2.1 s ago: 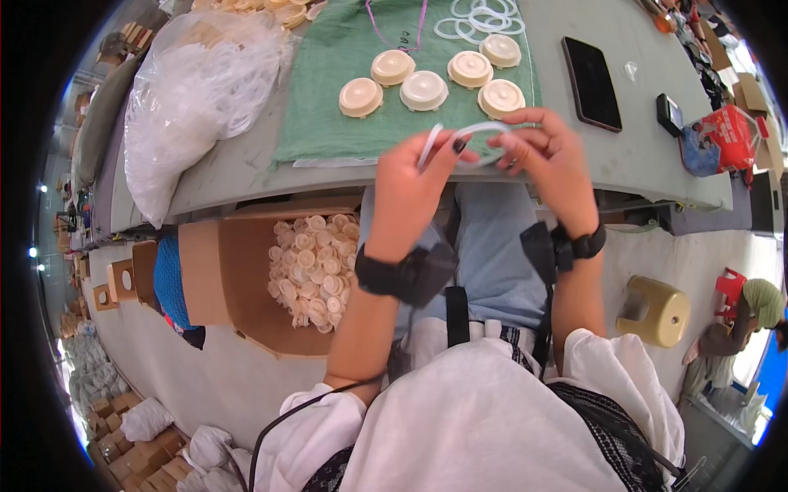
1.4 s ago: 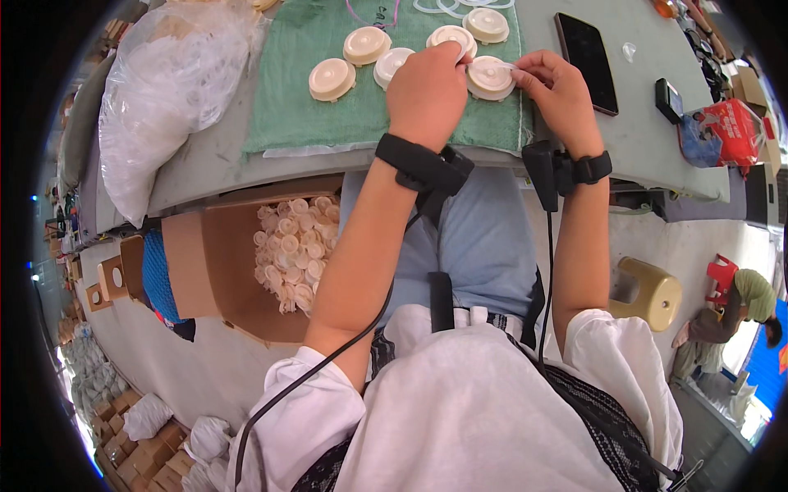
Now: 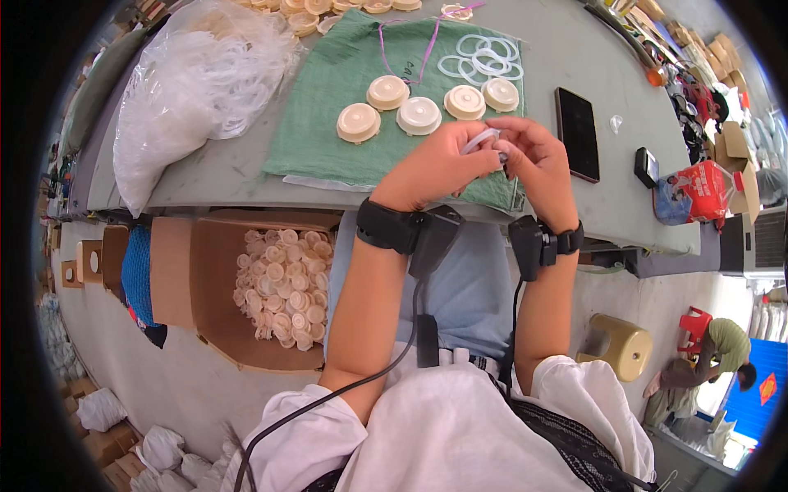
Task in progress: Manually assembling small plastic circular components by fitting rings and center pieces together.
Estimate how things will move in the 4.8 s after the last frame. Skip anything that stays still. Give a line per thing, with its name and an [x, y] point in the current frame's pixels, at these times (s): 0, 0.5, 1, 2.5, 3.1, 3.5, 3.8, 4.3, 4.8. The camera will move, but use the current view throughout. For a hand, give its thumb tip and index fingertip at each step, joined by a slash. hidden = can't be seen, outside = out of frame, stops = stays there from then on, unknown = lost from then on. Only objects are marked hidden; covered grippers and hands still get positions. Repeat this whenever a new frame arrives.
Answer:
cream round plastic lid: [464, 102] [464, 102] [464, 102] [464, 102] [475, 106] [477, 91] [479, 90] [477, 92] [425, 73]
translucent silicone ring: [480, 139] [481, 108] [474, 96] [461, 101] [471, 107] [474, 90] [476, 89] [476, 92] hidden
left hand: [501, 153]/[494, 156] [466, 113]/[462, 105] [456, 94]/[458, 89] [439, 92]/[439, 87] [447, 118]/[447, 100] [459, 102]/[459, 86] [461, 93]/[462, 80] [462, 94]/[466, 84] [404, 86]/[400, 77]
right hand: [498, 144]/[490, 127] [496, 115]/[494, 109] [488, 102]/[488, 92] [484, 92]/[486, 87] [475, 118]/[467, 88] [479, 92]/[473, 69] [479, 85]/[470, 68] [473, 79]/[467, 70] [483, 68]/[471, 68]

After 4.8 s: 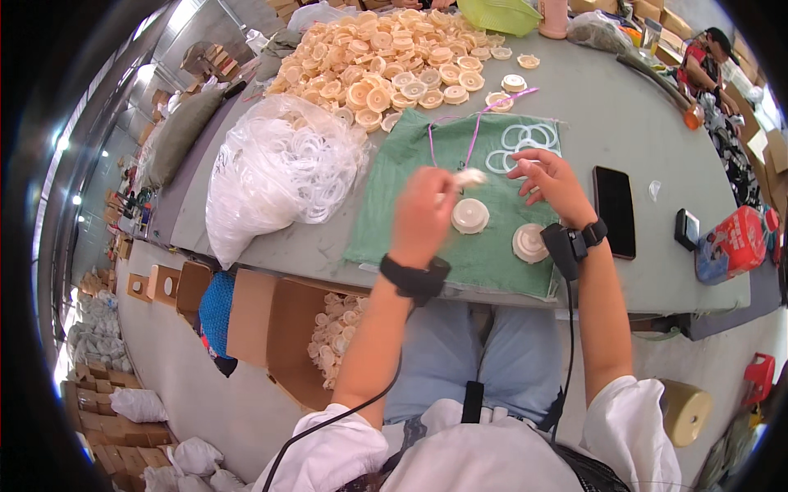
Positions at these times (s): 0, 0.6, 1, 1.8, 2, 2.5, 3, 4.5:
cream round plastic lid: [468, 178] [399, 192] stops
off-white round plastic lid: hidden [544, 183] [541, 181] [502, 201] stops
translucent silicone ring: hidden hidden hidden [521, 162] [521, 162] [521, 160] [493, 196] [502, 188]
left hand: [452, 191]/[448, 184] [393, 218]/[391, 209] [420, 242]/[411, 219] [431, 247]/[419, 232] [432, 247]/[420, 233] [433, 234]/[419, 215] [485, 203]/[490, 198] [480, 184]/[482, 180]
right hand: [518, 166]/[511, 164] [545, 156]/[546, 150] [530, 187]/[541, 167] [529, 179]/[526, 160] [533, 180]/[528, 165] [525, 171]/[523, 168] [506, 201]/[504, 196] [521, 190]/[514, 180]

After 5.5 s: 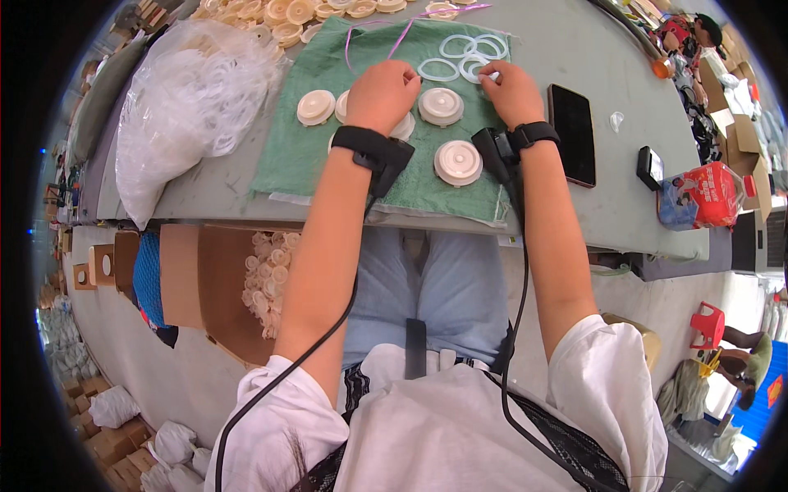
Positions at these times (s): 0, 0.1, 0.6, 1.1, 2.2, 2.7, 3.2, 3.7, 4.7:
white round plastic lid: [403, 125] [403, 125] [403, 125] [403, 125] [403, 125] [403, 125] [403, 125] [403, 125] [382, 109]
translucent silicone ring: [481, 71] [480, 71] [478, 63] [435, 129] [394, 111] [393, 109] [394, 113] [393, 119] [383, 106]
left hand: [419, 82]/[412, 85] [419, 87]/[414, 87] [415, 98]/[408, 84] [423, 133]/[416, 110] [373, 125]/[371, 117] [366, 114]/[364, 109] [365, 113]/[361, 126] [368, 134]/[364, 121] [366, 122]/[361, 99]
right hand: [476, 83]/[480, 72] [475, 85]/[478, 75] [480, 52]/[477, 52] [456, 118]/[440, 98] [419, 112]/[417, 102] [415, 103]/[407, 89] [409, 99]/[413, 95] [410, 101]/[409, 94] [390, 105]/[396, 104]

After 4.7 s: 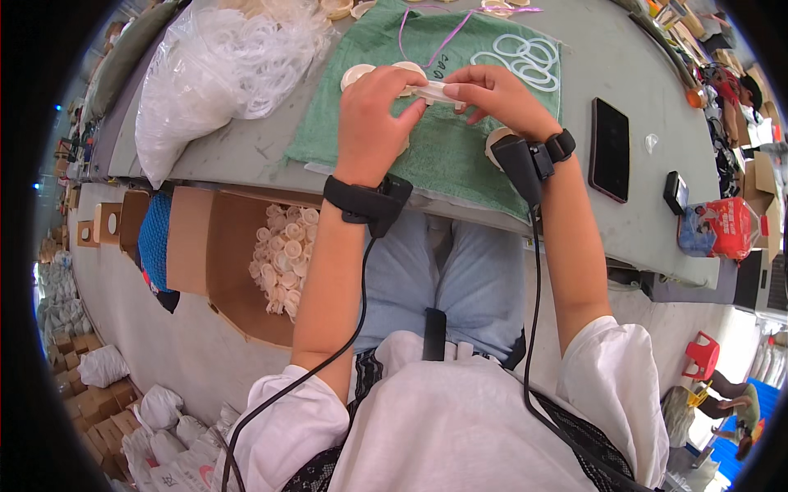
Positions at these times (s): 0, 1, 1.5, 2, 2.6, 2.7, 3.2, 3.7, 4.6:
white round plastic lid: [438, 93] [429, 87] [449, 107] [439, 114] stops
translucent silicone ring: hidden hidden [535, 68] [526, 56] [525, 50] [523, 47] [498, 53] [485, 49] [465, 61]
translucent silicone ring: hidden hidden hidden hidden hidden hidden [493, 56] [477, 69] [428, 79]
translucent silicone ring: hidden hidden hidden hidden hidden hidden [494, 38] [440, 38] [439, 54]
left hand: [419, 104]/[419, 80] [413, 99]/[410, 85] [432, 129]/[434, 124] [406, 113]/[409, 91] [405, 128]/[401, 107] [428, 119]/[420, 94] [487, 61]/[478, 47] [469, 64]/[459, 52] [398, 40]/[449, 49]
right hand: [446, 91]/[448, 91] [443, 93]/[444, 76] [526, 77]/[531, 61] [533, 52]/[533, 50] [535, 45]/[535, 45] [532, 44]/[531, 43] [516, 44]/[505, 43] [516, 41]/[501, 41] [502, 56]/[490, 56]

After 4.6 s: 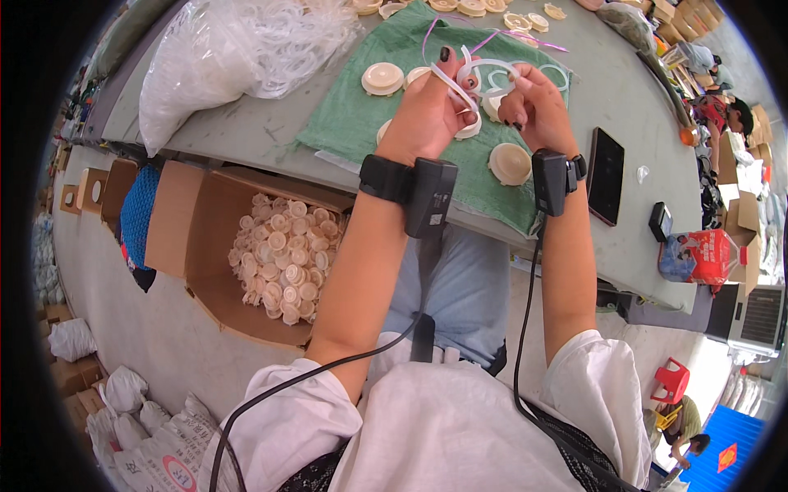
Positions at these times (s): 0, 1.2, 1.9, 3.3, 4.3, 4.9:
translucent silicone ring: [490, 77] [404, 134] [405, 122] [398, 126] stops
translucent silicone ring: [453, 89] [374, 152] [387, 150] [379, 126] [435, 120] [429, 74]
translucent silicone ring: [468, 66] [368, 109] [380, 113] [364, 95] [374, 82] [416, 61]
left hand: [434, 46]/[476, 63] [391, 132]/[372, 141] [379, 130]/[372, 131] [378, 110]/[356, 118] [395, 104]/[393, 94] [410, 71]/[402, 67]
right hand: [524, 78]/[513, 76] [424, 135]/[422, 120] [426, 128]/[425, 121] [425, 109]/[436, 112] [450, 105]/[436, 110] [443, 76]/[445, 71]

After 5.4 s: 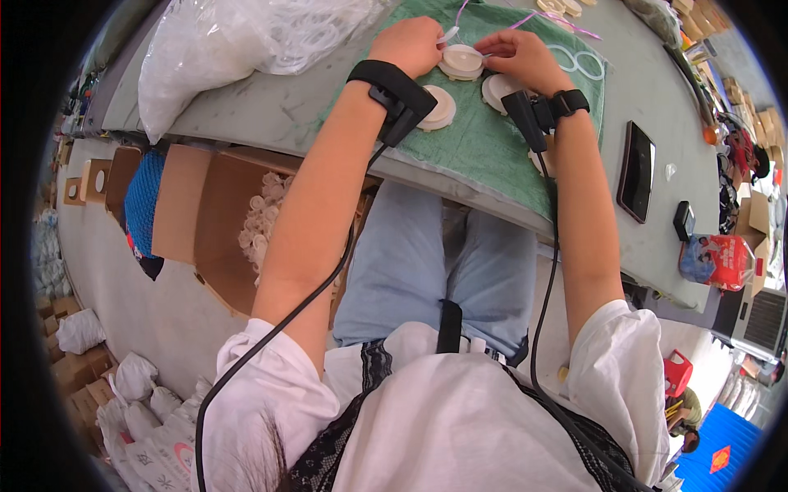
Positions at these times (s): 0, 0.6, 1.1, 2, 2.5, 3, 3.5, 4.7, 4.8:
translucent silicone ring: [448, 34] [445, 35] [441, 30] [434, 46] [437, 44] [454, 24] [523, 84] [521, 144] [518, 144]
bunch of translucent silicone rings: [576, 61] [576, 61] [576, 61] [576, 61] [576, 61] [576, 61] [576, 61] [555, 62] [554, 64]
left hand: [436, 51]/[434, 44] [437, 47]/[428, 42] [439, 46]/[426, 38] [431, 65]/[429, 49] [431, 71]/[431, 49] [457, 37]/[453, 34] [500, 78]/[507, 80] [513, 129]/[502, 117] [505, 126]/[499, 117]
right hand: [484, 63]/[475, 50] [479, 51]/[476, 44] [478, 50]/[476, 44] [482, 70]/[465, 49] [462, 80]/[455, 50] [467, 41]/[466, 20] [548, 89]/[536, 87] [546, 52]/[553, 33] [538, 79]/[542, 49]

